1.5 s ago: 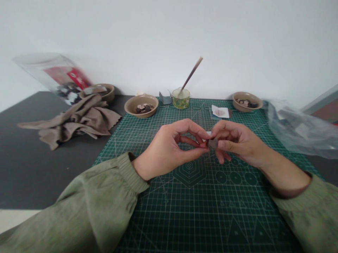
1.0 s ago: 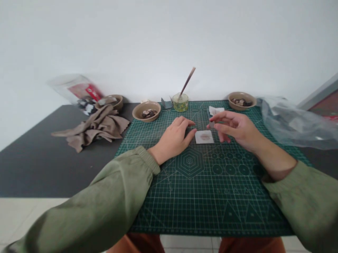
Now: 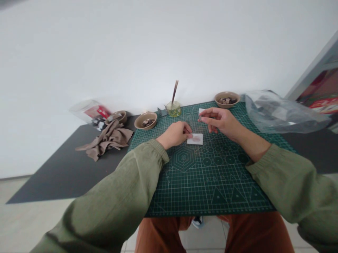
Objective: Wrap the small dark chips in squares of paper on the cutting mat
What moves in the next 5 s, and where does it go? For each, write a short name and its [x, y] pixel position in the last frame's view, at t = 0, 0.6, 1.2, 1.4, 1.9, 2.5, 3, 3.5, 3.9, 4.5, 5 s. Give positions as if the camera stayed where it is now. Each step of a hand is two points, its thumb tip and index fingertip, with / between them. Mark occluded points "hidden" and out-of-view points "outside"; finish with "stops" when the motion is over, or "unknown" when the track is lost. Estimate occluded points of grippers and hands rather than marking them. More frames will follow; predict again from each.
small dark round chip: [200, 117] [204, 113] [203, 115] [203, 117] [198, 135] stops
smudged white paper square: [195, 139] [191, 124] [190, 138] [191, 137] [191, 137] [188, 134] [186, 134] stops
left hand: [190, 137]/[190, 135] [189, 129]/[189, 131] [183, 143]/[187, 137] [185, 157]/[191, 147] [180, 130]/[183, 127] [189, 147]/[196, 139] [189, 148]/[194, 136] stops
right hand: [200, 120]/[200, 117] [203, 113]/[204, 111] [202, 117]/[203, 114] [200, 121]/[202, 118] [197, 138]/[199, 133] [199, 135]/[200, 133] [200, 136]/[200, 133] [198, 135]/[199, 134] stops

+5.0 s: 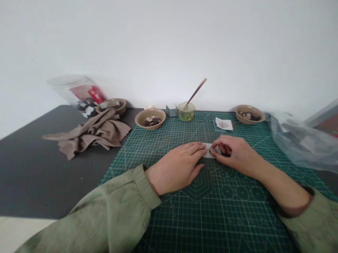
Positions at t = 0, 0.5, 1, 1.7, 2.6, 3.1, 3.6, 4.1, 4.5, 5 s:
small dark round chip: [212, 149] [215, 148] [210, 148] [213, 150] [210, 148] [216, 149] [210, 150] [215, 147] [216, 151] [218, 152]
smudged white paper square: [208, 150] [212, 151] [209, 150] [210, 151] [208, 151] [212, 151] [209, 151] [216, 155] stops
left hand: [205, 166]/[211, 150] [205, 166]/[212, 152] [205, 165]/[213, 152] [205, 166]/[211, 153] [205, 166]/[211, 154] [204, 166]/[211, 155] [205, 166]/[211, 155] [213, 156]/[214, 145] [217, 155]/[215, 149] [218, 160]/[216, 149]
right hand: [215, 151]/[214, 150] [215, 151]/[216, 150] [215, 152]/[215, 150] [215, 153]/[215, 150] [215, 151]/[215, 150] [214, 152]/[215, 150] [213, 153]/[213, 150] [217, 156]/[216, 146] [219, 157]/[217, 149] [223, 157]/[220, 147]

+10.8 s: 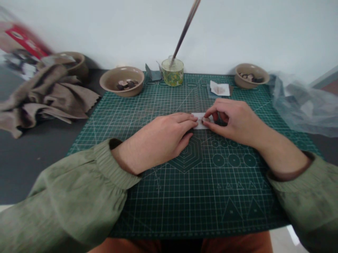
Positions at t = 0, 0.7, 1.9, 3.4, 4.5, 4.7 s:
left hand: [192, 133]/[202, 126] [188, 134]/[202, 123] [186, 137]/[203, 126] stops

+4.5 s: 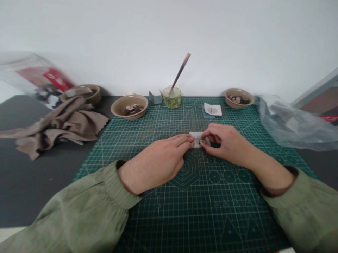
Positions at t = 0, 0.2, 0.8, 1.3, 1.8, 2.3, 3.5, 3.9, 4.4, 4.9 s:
small dark round chip: [202, 141] [197, 138] [197, 139] [205, 140] [201, 132] [201, 139] [203, 141] [203, 141] [202, 141] [201, 137]
left hand: [183, 155]/[196, 144] [183, 155]/[197, 145] [182, 155]/[197, 145] [184, 156]/[197, 146] [195, 149]/[201, 135] [200, 145]/[200, 138] [204, 153]/[200, 137] [205, 153]/[200, 137] [205, 151]/[199, 137] [204, 149]/[197, 135]
right hand: [203, 142]/[202, 140] [203, 142]/[202, 139] [202, 141]/[202, 139] [202, 142]/[202, 141] [201, 138]/[203, 132] [203, 144]/[203, 136] [207, 145]/[205, 137] [208, 146]/[205, 137] [206, 146]/[204, 137] [205, 143]/[202, 132]

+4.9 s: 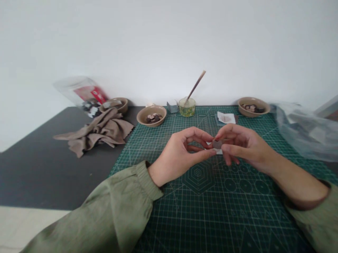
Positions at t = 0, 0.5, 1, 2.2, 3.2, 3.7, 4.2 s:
left hand: [221, 155]/[213, 142] [221, 155]/[214, 141] [219, 153]/[213, 143] [208, 159]/[211, 150] [209, 158]/[211, 152] [206, 156]/[211, 151] [206, 156]/[210, 152]

